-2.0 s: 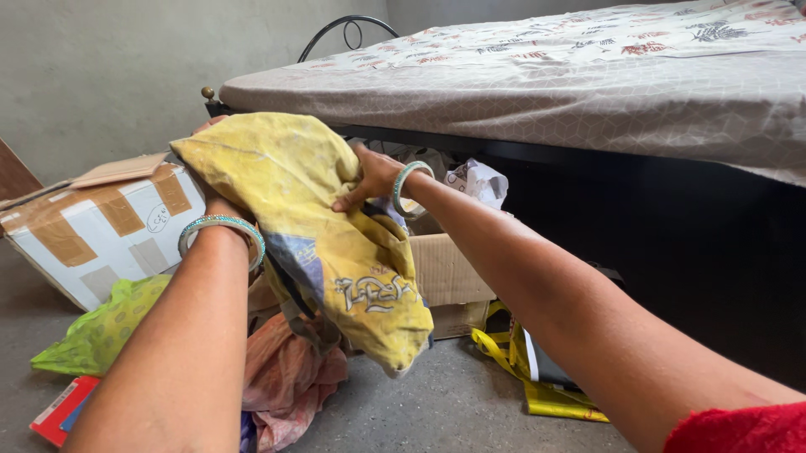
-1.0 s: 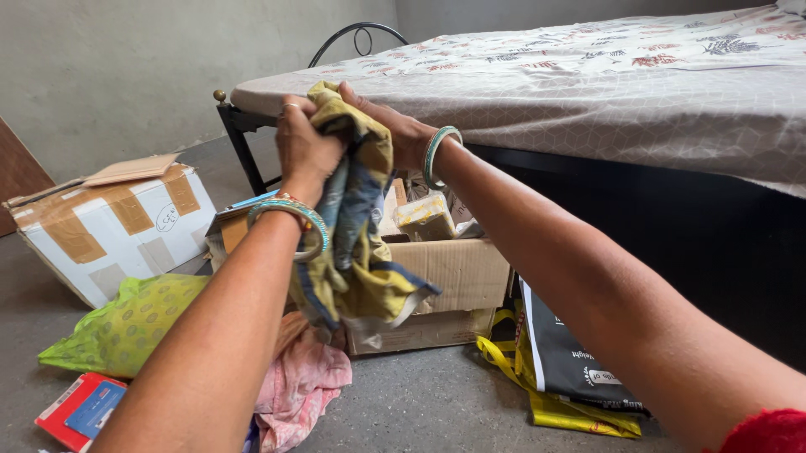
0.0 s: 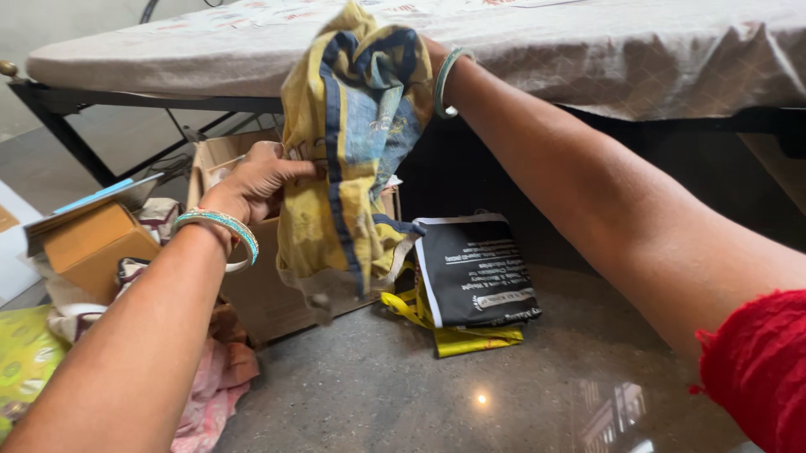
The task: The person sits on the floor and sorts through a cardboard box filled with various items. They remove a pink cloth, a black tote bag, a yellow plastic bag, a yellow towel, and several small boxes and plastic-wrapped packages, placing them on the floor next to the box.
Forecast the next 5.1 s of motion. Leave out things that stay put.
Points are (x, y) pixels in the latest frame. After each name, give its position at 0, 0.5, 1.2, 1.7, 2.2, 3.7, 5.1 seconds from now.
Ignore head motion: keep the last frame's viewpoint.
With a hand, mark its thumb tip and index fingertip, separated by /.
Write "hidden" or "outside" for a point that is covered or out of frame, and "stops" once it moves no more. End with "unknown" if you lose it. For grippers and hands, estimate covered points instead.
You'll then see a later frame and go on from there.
yellow cloth bag with blue trim: (346, 151) (420, 194) (477, 218) (518, 224) (478, 261) (471, 270) (444, 287)
left hand: (320, 171)/(327, 156) (417, 148)/(372, 93) (419, 111)/(453, 93) (479, 141)/(477, 154) (489, 215)/(474, 193) (471, 274)/(459, 243) (256, 179)/(256, 185)
right hand: (369, 73)/(362, 72) (427, 36)/(428, 37) (454, 176)/(446, 156) (478, 180)/(494, 179) (481, 231)/(492, 229) (446, 231)/(456, 236) (299, 162)/(286, 143)

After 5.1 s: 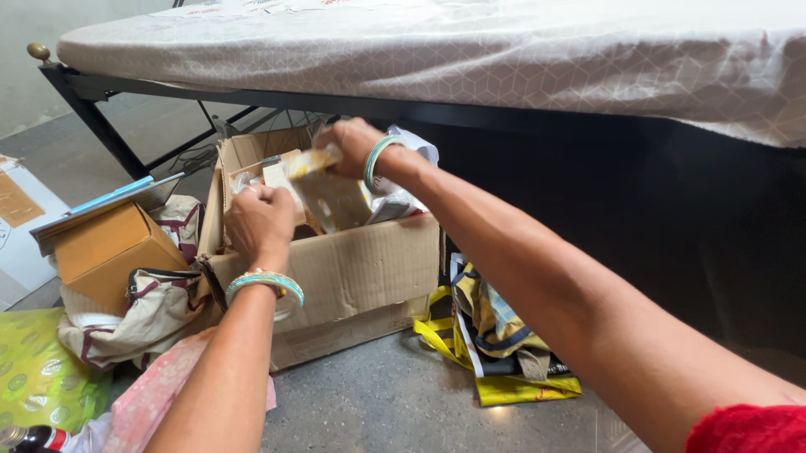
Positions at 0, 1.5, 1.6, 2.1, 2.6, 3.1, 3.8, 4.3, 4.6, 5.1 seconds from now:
white tray in yellow-printed plastic wrap: (327, 189) (189, 145) (194, 149) (237, 158) (187, 142) (199, 95) (137, 123) (170, 102) (202, 130) (253, 174)
small brown cardboard box: (271, 182) (271, 182) (271, 182) (290, 207) (281, 166) (284, 160) (278, 120) (235, 118) (227, 149) (231, 152)
left hand: (281, 193)/(281, 199) (185, 157)/(178, 180) (187, 149)/(179, 181) (207, 135)/(201, 170) (152, 132)/(175, 158) (159, 76)/(193, 103) (120, 112)/(132, 145) (167, 110)/(212, 141) (132, 114)/(203, 150) (168, 116)/(206, 136)
right hand: (331, 173)/(318, 150) (315, 144)/(310, 143) (295, 147)/(300, 152) (277, 187)/(304, 190) (291, 138)/(319, 141) (293, 122)/(312, 121) (311, 74)/(314, 98) (267, 71)/(278, 92) (261, 104)/(263, 125) (258, 121)/(271, 132)

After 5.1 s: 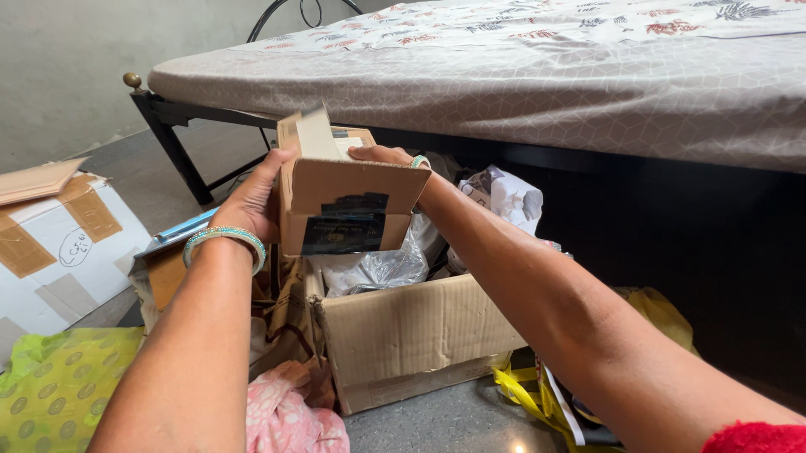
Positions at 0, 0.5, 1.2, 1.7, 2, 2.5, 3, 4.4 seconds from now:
white tray in yellow-printed plastic wrap: (350, 208) (396, 255) (368, 257) (376, 150) (330, 98) (258, 147) (295, 148) (403, 131)
small brown cardboard box: (343, 189) (341, 184) (301, 206) (274, 210) (285, 201) (295, 227) (306, 225) (430, 209)
left hand: (289, 152)/(309, 169) (308, 156)/(318, 157) (269, 176)/(276, 179) (246, 178)/(251, 186) (257, 173)/(262, 180) (253, 175)/(259, 180) (266, 167)/(265, 168) (338, 134)/(372, 130)
right hand: (353, 155)/(358, 165) (353, 119)/(352, 140) (368, 252)/(403, 242) (395, 157)/(405, 161) (349, 137)/(364, 105) (302, 153)/(299, 152) (339, 134)/(349, 142) (481, 153)/(479, 174)

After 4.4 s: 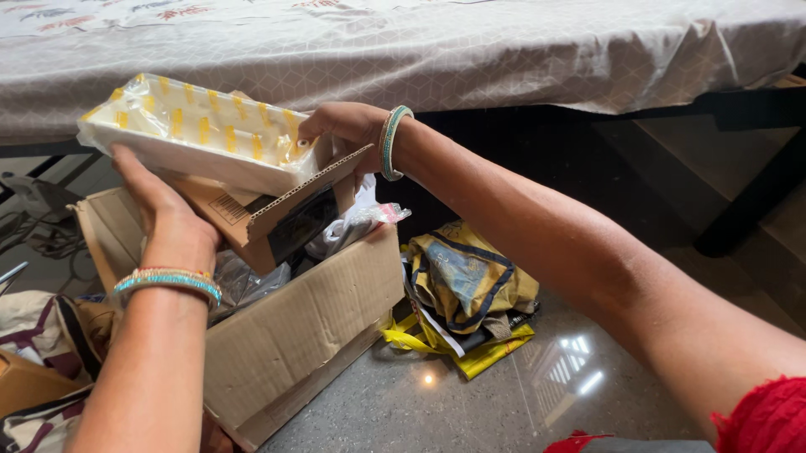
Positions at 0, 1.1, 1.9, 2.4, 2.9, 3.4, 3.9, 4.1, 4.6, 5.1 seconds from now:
white tray in yellow-printed plastic wrap: (204, 132) (558, 136) (583, 238) (533, 222) (491, 238) (526, 259) stops
small brown cardboard box: (271, 208) (480, 226) (542, 290) (497, 272) (476, 286) stops
flat plastic-wrapped package with red stripe: (359, 226) (359, 226) (359, 226) (359, 226) (359, 226) (359, 226) (379, 218) (345, 223) (284, 199) (297, 223)
left hand: (115, 148)/(165, 134) (348, 168)/(349, 180) (475, 243)/(487, 265) (433, 232)/(438, 242) (433, 265)/(426, 266) (422, 227)/(416, 217) (327, 176)/(334, 160) (300, 183)/(309, 192) (273, 221)/(266, 205) (262, 220)/(280, 221)
right hand: (304, 137)/(310, 158) (528, 150)/(487, 152) (588, 245)/(552, 220) (528, 224)/(509, 209) (491, 253)/(480, 234) (468, 223)/(464, 197) (387, 226)/(376, 190) (352, 225)/(339, 202) (290, 138)/(284, 111) (344, 196)/(327, 203)

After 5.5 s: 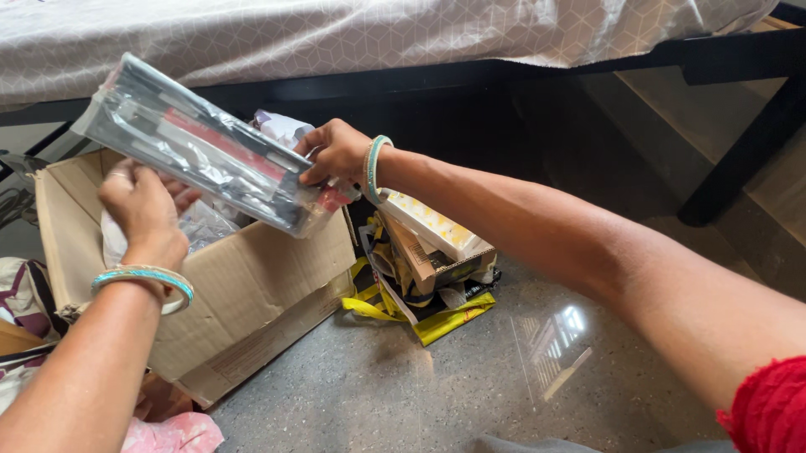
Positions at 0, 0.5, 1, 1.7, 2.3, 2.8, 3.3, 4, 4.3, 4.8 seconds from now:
flat plastic-wrapped package with red stripe: (208, 148) (323, 162) (438, 196) (440, 207) (409, 185) stops
white bag with printed lettering: (283, 130) (283, 130) (283, 130) (283, 130) (283, 130) (269, 170) (241, 182) (258, 135) (320, 119) (455, 143)
left hand: (142, 147)/(150, 146) (296, 149)/(299, 151) (402, 191)/(402, 193) (407, 202)/(402, 213) (366, 151)/(366, 159) (203, 205)/(209, 201) (231, 205)/(211, 188) (250, 154)/(242, 144) (308, 136)/(288, 130) (392, 147)/(388, 144)
right hand: (304, 179)/(294, 166) (375, 173)/(376, 168) (449, 176)/(445, 177) (449, 193)/(450, 186) (394, 160)/(397, 156) (277, 151)/(259, 127) (244, 175)/(254, 157) (254, 116)/(254, 87) (330, 107)/(318, 79) (459, 130)/(433, 113)

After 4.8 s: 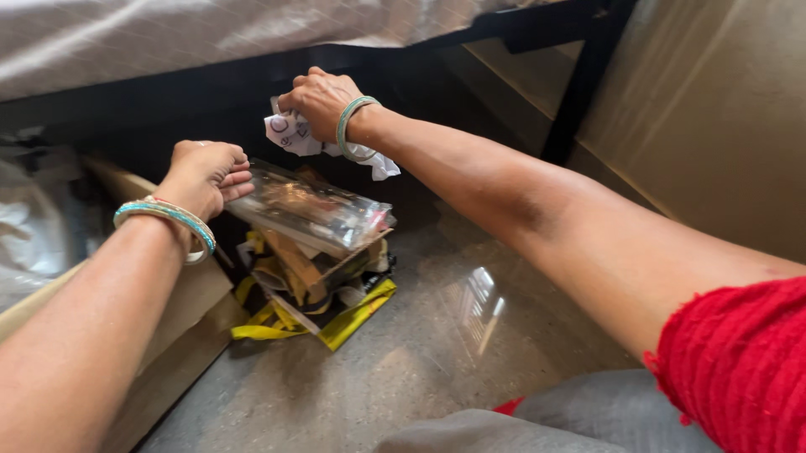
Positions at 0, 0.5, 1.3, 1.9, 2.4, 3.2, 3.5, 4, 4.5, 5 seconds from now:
white bag with printed lettering: (321, 138) (422, 218) (454, 188) (454, 188) (454, 188) (454, 188) (454, 188) hidden hidden hidden
clear plastic bag with colourful contents: outside outside outside outside outside (4, 281) (8, 275) outside outside (8, 279)
left hand: (245, 155)/(241, 151) (322, 150)/(328, 146) (32, 215)/(51, 212) outside outside outside outside outside outside outside
right hand: (317, 125)/(284, 111) (369, 184)/(366, 174) (88, 226)/(92, 224) (54, 316)/(105, 303) (40, 283)/(63, 271) outside outside/(11, 175) (7, 283)/outside outside outside

